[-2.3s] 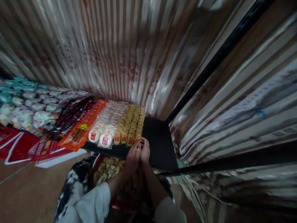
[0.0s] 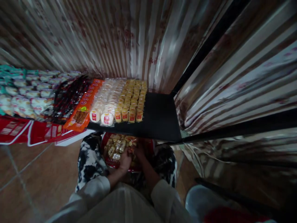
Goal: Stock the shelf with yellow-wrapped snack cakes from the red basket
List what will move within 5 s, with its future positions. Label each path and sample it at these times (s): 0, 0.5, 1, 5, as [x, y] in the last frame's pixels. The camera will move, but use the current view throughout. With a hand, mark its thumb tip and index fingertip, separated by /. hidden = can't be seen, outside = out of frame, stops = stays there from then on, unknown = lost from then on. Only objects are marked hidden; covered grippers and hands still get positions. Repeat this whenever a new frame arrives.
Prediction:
yellow-wrapped snack cake: [133, 143] [132, 144] [137, 142] [149, 89]
left hand: [129, 153]/[131, 148] [133, 149]/[132, 149] [131, 143]/[134, 137] unknown

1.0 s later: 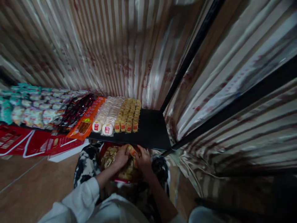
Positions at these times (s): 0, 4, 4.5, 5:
yellow-wrapped snack cake: [133, 152] [143, 106] stops

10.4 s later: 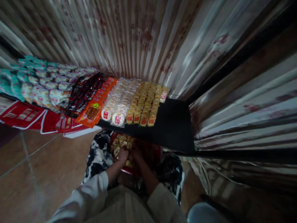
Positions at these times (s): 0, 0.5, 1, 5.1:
yellow-wrapped snack cake: hidden [132, 151] [137, 151] [163, 99]

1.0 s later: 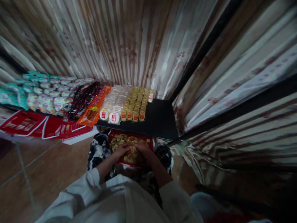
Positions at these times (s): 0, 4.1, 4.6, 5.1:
yellow-wrapped snack cake: [133, 145] [151, 99] stops
yellow-wrapped snack cake: hidden [120, 146] [122, 145] [132, 140]
left hand: [132, 147]/[132, 147] [118, 149]/[120, 145] [121, 149]/[124, 147] [125, 137]/[127, 136]

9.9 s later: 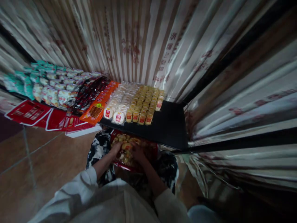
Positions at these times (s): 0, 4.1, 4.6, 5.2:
yellow-wrapped snack cake: [127, 147] [158, 108] stops

